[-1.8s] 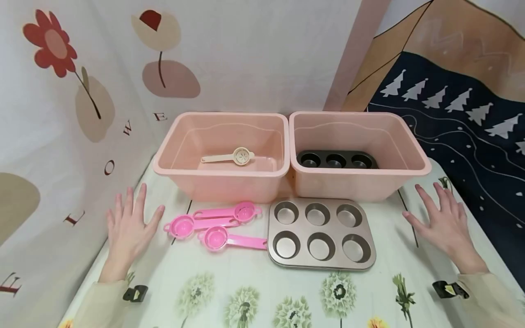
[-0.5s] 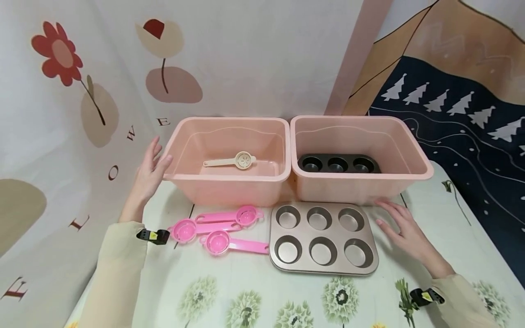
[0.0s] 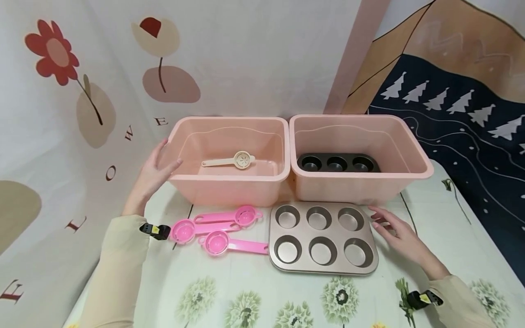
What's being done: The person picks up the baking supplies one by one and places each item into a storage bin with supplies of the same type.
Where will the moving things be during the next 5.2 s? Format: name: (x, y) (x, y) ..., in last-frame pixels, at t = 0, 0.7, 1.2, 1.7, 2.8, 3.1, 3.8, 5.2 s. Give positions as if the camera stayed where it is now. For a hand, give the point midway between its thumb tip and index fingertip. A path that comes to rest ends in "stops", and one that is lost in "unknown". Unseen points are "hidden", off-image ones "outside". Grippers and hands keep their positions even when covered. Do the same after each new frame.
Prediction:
champagne metal six-cup muffin pan: (322, 237) (322, 236) (322, 236) (324, 236) (328, 238) (331, 241) (341, 236) (356, 207)
right hand: (365, 216) (362, 225) (358, 229) (353, 232) (359, 233) (361, 229) (378, 223) (402, 193)

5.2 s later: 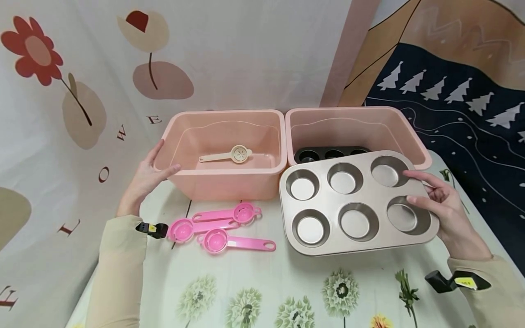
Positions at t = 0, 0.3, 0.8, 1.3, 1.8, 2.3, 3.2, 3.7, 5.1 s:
champagne metal six-cup muffin pan: (354, 201) (355, 191) (359, 171) (360, 159) (362, 149) (366, 141) (359, 136) (355, 139) (345, 148)
right hand: (401, 186) (403, 176) (407, 161) (406, 151) (409, 141) (416, 130) (405, 118) (395, 117) (378, 125)

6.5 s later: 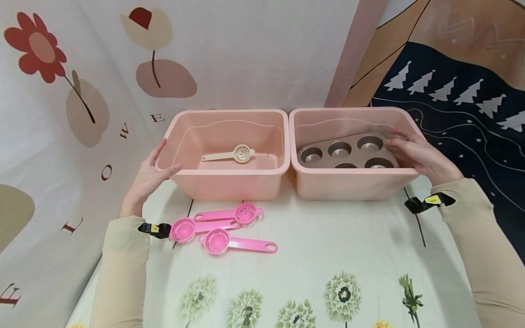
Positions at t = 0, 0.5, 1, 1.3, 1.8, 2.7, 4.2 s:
left hand: (164, 151) (163, 150) (162, 150) (162, 150) (148, 160) (162, 195) (198, 211)
right hand: (379, 134) (377, 135) (397, 126) (415, 127) (426, 135) (418, 144) (415, 148)

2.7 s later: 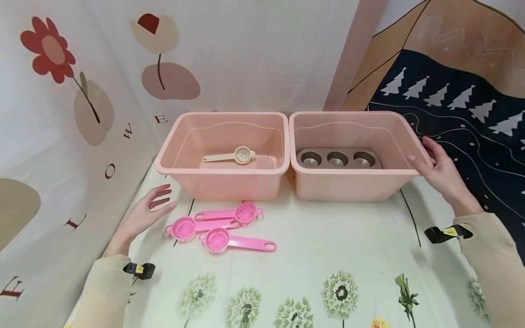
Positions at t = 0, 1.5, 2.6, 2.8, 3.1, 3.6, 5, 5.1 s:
pink plastic egg separator: (230, 214) (230, 214) (229, 215) (228, 213) (228, 211) (229, 209) (232, 200) (232, 200)
left hand: (164, 194) (199, 211) (202, 215) (200, 211) (200, 207) (200, 206) (203, 203) (203, 202)

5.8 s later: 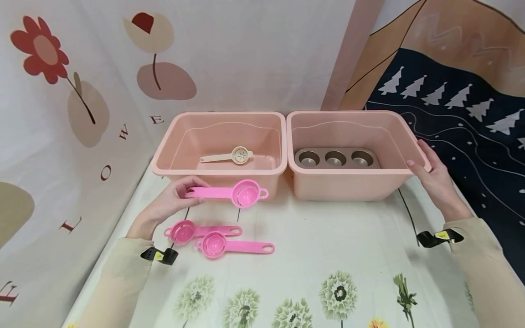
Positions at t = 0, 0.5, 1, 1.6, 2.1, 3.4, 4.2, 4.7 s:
pink plastic egg separator: (227, 193) (222, 186) (214, 167) (209, 150) (208, 130) (220, 154) (219, 165) (222, 167)
left hand: (199, 195) (191, 188) (183, 173) (177, 157) (176, 138) (196, 152) (201, 159) (200, 155)

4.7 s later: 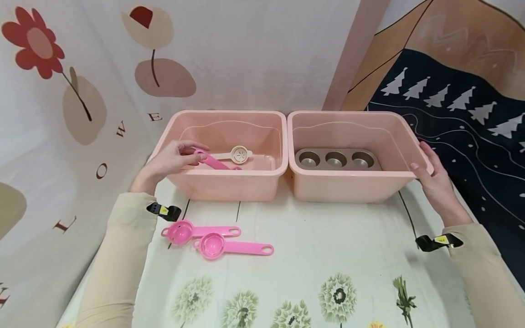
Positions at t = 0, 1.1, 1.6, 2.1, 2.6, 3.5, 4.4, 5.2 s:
left hand: (199, 154) (183, 155) (176, 157) (169, 159) (168, 169) (174, 192) (171, 210) (168, 224)

